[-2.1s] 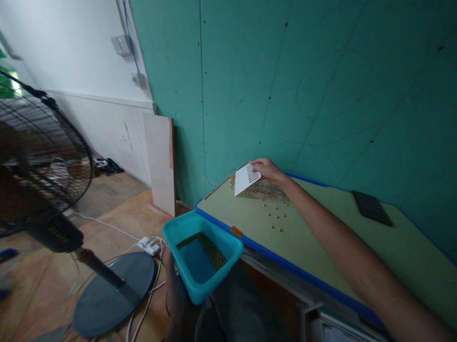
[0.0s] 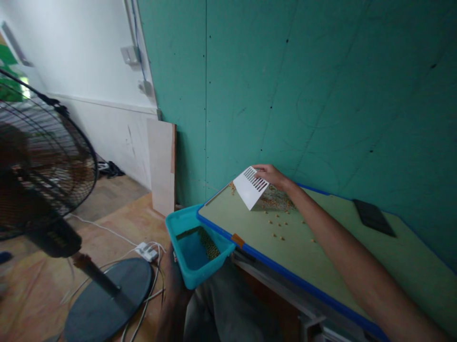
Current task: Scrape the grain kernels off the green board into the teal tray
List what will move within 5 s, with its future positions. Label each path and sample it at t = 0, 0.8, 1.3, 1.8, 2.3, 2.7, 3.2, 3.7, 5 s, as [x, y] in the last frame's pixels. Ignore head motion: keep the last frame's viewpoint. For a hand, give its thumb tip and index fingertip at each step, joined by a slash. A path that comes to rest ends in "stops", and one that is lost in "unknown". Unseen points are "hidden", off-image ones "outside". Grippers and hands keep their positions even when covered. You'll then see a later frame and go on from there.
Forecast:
yellow grain kernels: [233, 188] [233, 188] [233, 188] [233, 188] [230, 192] [228, 196] [226, 198] stops

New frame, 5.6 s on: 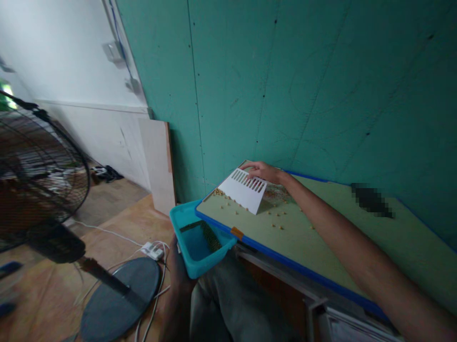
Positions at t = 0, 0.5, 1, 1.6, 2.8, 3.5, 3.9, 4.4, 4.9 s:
white slotted plastic scraper: [244, 190] [244, 191] [242, 192] [241, 192] [236, 194] [237, 194] [235, 196] [229, 199] [225, 200]
yellow grain kernels: [221, 195] [221, 196] [219, 197] [219, 199] [218, 204] [218, 205] [217, 206] [215, 213] [218, 218]
right hand: [247, 179]/[239, 172] [246, 179]/[238, 172] [245, 180]/[235, 173] [245, 180]/[235, 173] [239, 182]/[228, 175] [239, 182]/[228, 176] [237, 183]/[226, 177] [230, 186]/[221, 181] [226, 187]/[217, 182]

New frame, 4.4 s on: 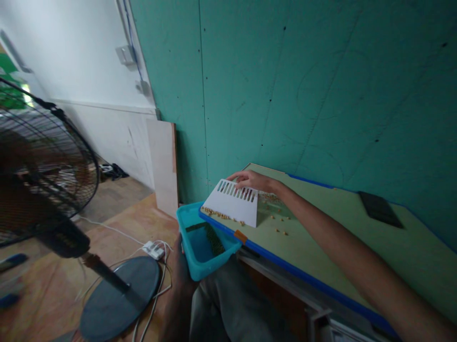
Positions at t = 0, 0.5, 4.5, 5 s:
white slotted plastic scraper: [233, 201] [229, 203] [278, 192] [285, 192]
right hand: [235, 189]/[225, 183] [231, 189]/[222, 184] [279, 178]/[275, 178] [285, 177]/[281, 177]

